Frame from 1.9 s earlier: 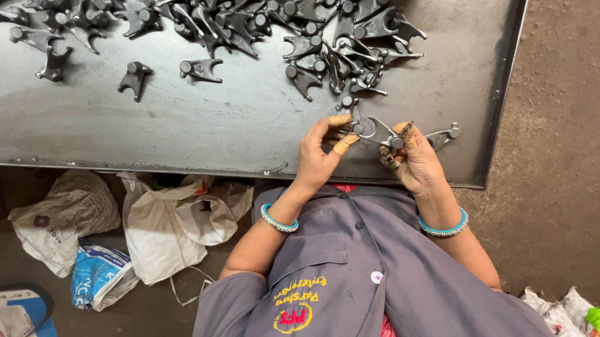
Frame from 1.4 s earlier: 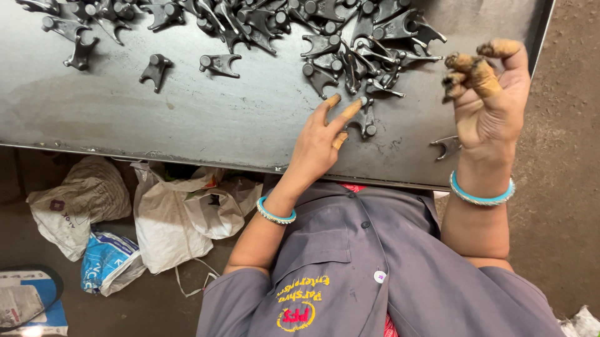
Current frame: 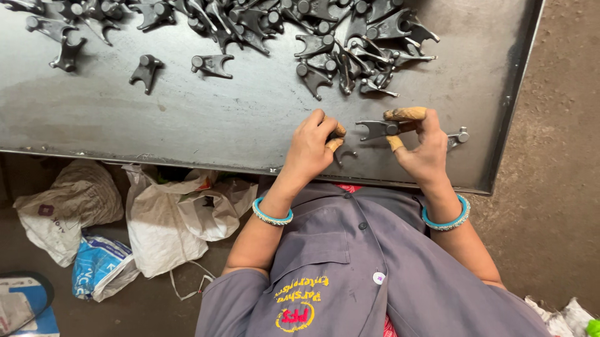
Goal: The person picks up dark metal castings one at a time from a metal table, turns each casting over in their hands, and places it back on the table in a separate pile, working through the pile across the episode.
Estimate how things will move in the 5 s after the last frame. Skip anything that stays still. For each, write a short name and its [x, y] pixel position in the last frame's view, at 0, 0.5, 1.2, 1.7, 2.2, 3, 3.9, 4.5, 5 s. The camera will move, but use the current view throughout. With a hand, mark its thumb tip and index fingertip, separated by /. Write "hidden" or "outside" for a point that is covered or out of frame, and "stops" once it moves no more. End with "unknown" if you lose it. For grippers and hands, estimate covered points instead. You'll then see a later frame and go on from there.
dark metal fork casting: [340, 150] [355, 142] [129, 185] [165, 238] hidden hidden hidden hidden hidden
dark metal fork casting: [379, 129] [377, 138] [384, 118] [391, 111] [393, 117] [407, 94] hidden hidden hidden
dark metal fork casting: hidden hidden hidden hidden hidden hidden [400, 127] [414, 123] hidden
left hand: [341, 141]/[339, 132] [351, 137]/[358, 126] [126, 194]/[114, 197] [151, 235]/[146, 245] [104, 157]/[82, 158] [340, 102]/[345, 40] [340, 115]/[354, 67] [339, 124]/[355, 80] [339, 121]/[356, 76]
right hand: [387, 133]/[403, 112] [385, 146]/[402, 122] [382, 131]/[388, 114] [388, 126]/[396, 112] [397, 124]/[410, 105] [415, 97]/[424, 77] [396, 136]/[414, 117] [430, 113]/[421, 103] [414, 74]/[437, 32]

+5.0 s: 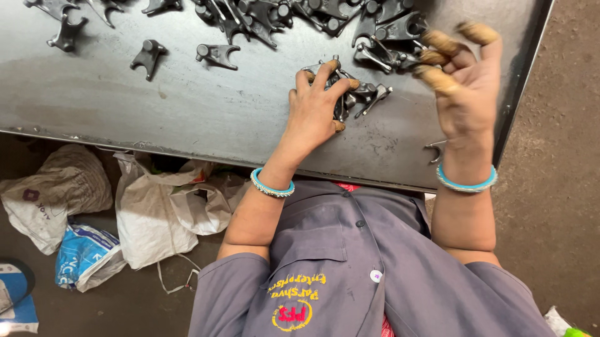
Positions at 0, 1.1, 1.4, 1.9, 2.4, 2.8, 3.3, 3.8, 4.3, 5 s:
dark metal fork casting: [372, 98] [391, 131] [402, 130] [385, 143] hidden hidden hidden hidden hidden hidden
dark metal fork casting: hidden [361, 92] [361, 92] [361, 92] [366, 93] [394, 130] [400, 136] [400, 134] [390, 137] [372, 147]
dark metal fork casting: hidden hidden hidden hidden hidden [329, 109] [349, 118] [360, 131] [361, 132] [351, 144]
dark metal fork casting: hidden hidden hidden hidden [324, 72] [324, 73] [341, 81] [345, 87] stops
left hand: [336, 127]/[355, 84] [340, 128]/[352, 87] [338, 127]/[352, 86] [340, 129]/[354, 85] [326, 129]/[313, 77] [333, 129]/[322, 74] [353, 141]/[346, 94] [357, 151]/[353, 126] [351, 147]/[350, 128] [355, 140]/[358, 134]
right hand: [411, 88]/[435, 49] [387, 142]/[403, 136] [418, 133]/[417, 132] [404, 130]/[405, 130] [363, 105]/[373, 84] [405, 147]/[409, 125] [422, 136]/[408, 122] [430, 131]/[408, 125] [419, 132]/[399, 127] [396, 140]/[383, 135]

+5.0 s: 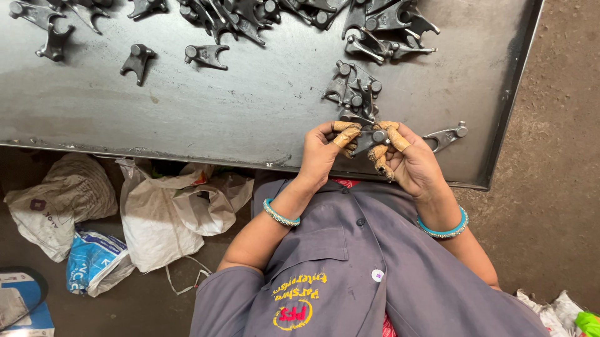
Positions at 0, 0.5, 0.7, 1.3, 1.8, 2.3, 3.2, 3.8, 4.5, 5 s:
dark metal fork casting: [370, 139] [359, 123] [355, 118] [367, 116] [362, 121] [394, 125] hidden hidden hidden hidden
dark metal fork casting: [349, 137] [317, 142] [243, 137] [162, 218] hidden hidden hidden hidden hidden hidden
dark metal fork casting: [371, 95] [371, 95] [371, 95] [371, 95] [371, 95] [371, 95] [378, 90] [397, 114] [372, 128] [342, 125]
dark metal fork casting: [356, 98] [356, 98] [356, 98] [356, 98] [356, 98] [356, 98] [349, 92] [350, 105] [342, 120] [314, 135]
dark metal fork casting: [339, 82] [339, 82] [339, 82] [339, 82] [339, 82] [339, 82] [348, 70] [364, 87] stops
left hand: [353, 133]/[355, 126] [302, 134]/[301, 126] [223, 136]/[221, 131] [145, 213]/[145, 218] [144, 206]/[143, 209] [142, 125]/[129, 116] [343, 111]/[345, 56] [344, 124]/[342, 83] [349, 127]/[347, 98] [304, 132]/[305, 130]
right hand: [395, 131]/[381, 126] [378, 133]/[385, 122] [360, 134]/[359, 117] [370, 131]/[369, 119] [360, 133]/[369, 115] [408, 119]/[398, 100] [372, 110]/[395, 84] [422, 113]/[406, 105] [398, 128]/[387, 121] [359, 132]/[352, 115]

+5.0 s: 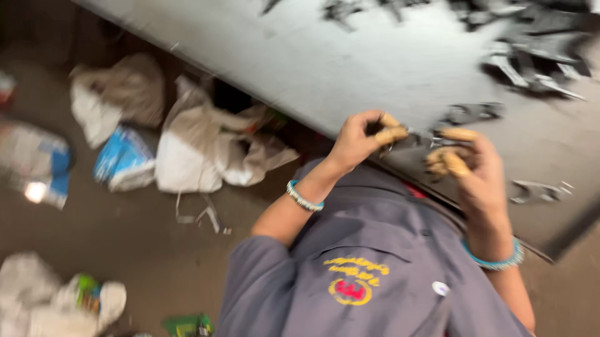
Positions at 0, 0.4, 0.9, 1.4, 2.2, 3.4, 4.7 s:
dark metal fork casting: [441, 140] [446, 130] [453, 143] [443, 136] [455, 141] [466, 153] hidden
dark metal fork casting: [403, 139] [198, 96] hidden hidden hidden hidden hidden
dark metal fork casting: [478, 112] [478, 112] [478, 112] [478, 112] [478, 112] [478, 112] [465, 144]
left hand: [394, 132]/[395, 130] [187, 105]/[185, 103] [201, 72]/[191, 70] [414, 102]/[411, 76] [428, 132]/[432, 110] [446, 148]/[451, 131] [442, 137]/[447, 116]
right hand: [450, 155]/[448, 135] [469, 144]/[475, 138] [461, 155]/[477, 142] [437, 151]/[443, 118] [448, 154]/[473, 141] [485, 157]/[471, 154] [473, 157]/[499, 143]

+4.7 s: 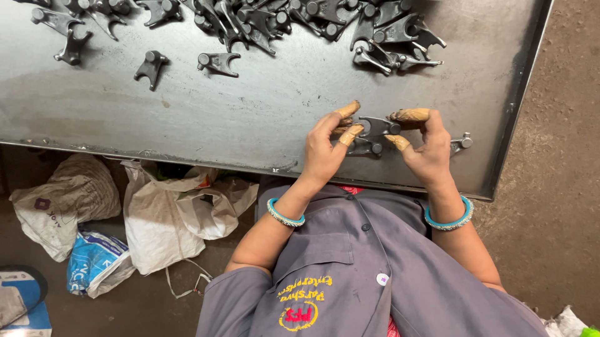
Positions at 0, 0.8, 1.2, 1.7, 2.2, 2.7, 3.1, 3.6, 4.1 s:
dark metal fork casting: [379, 127] [380, 131] [406, 140] hidden hidden hidden hidden hidden hidden
dark metal fork casting: [366, 147] [366, 147] [366, 147] [367, 148] [376, 139] [375, 139] hidden hidden hidden
dark metal fork casting: [371, 60] [371, 60] [371, 60] [371, 60] [371, 60] [371, 60] [371, 60] [380, 51] [392, 114]
bunch of dark metal castings: hidden hidden hidden hidden hidden [250, 30] [250, 30] [254, 33] [309, 80]
left hand: [356, 129]/[352, 110] [353, 128]/[358, 127] [341, 125]/[338, 124] [334, 123]/[333, 111] [357, 135]/[363, 119] [355, 128]/[355, 119] [273, 56]/outside [260, 67]/outside [323, 125]/[307, 66]
right hand: [392, 134]/[405, 115] [407, 125]/[390, 128] [393, 148]/[396, 141] [368, 158]/[373, 132] [382, 151]/[392, 132] [385, 148]/[380, 136] [395, 68]/[409, 32] [357, 91]/[366, 54] [388, 138]/[397, 125]

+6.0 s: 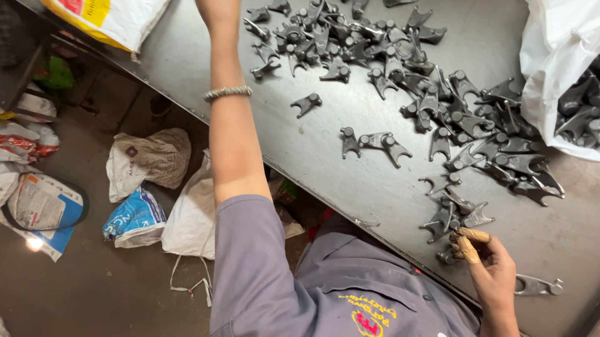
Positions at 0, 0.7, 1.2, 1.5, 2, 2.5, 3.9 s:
dark metal fork casting: [307, 104] [331, 117] hidden hidden hidden hidden hidden
bunch of dark metal castings: [272, 45] [272, 45] [286, 28] [294, 29] [355, 113] [392, 178] [392, 178]
left hand: [267, 3]/outside [336, 141]/[333, 99] [314, 25]/[289, 0] [302, 9]/outside [378, 95]/[366, 79] outside [468, 24]/outside
right hand: [465, 247]/[467, 233] [456, 234]/[463, 223] [445, 250]/[466, 216] [445, 250]/[464, 217] [442, 247]/[460, 214] [441, 250]/[460, 216] [443, 252]/[457, 218]

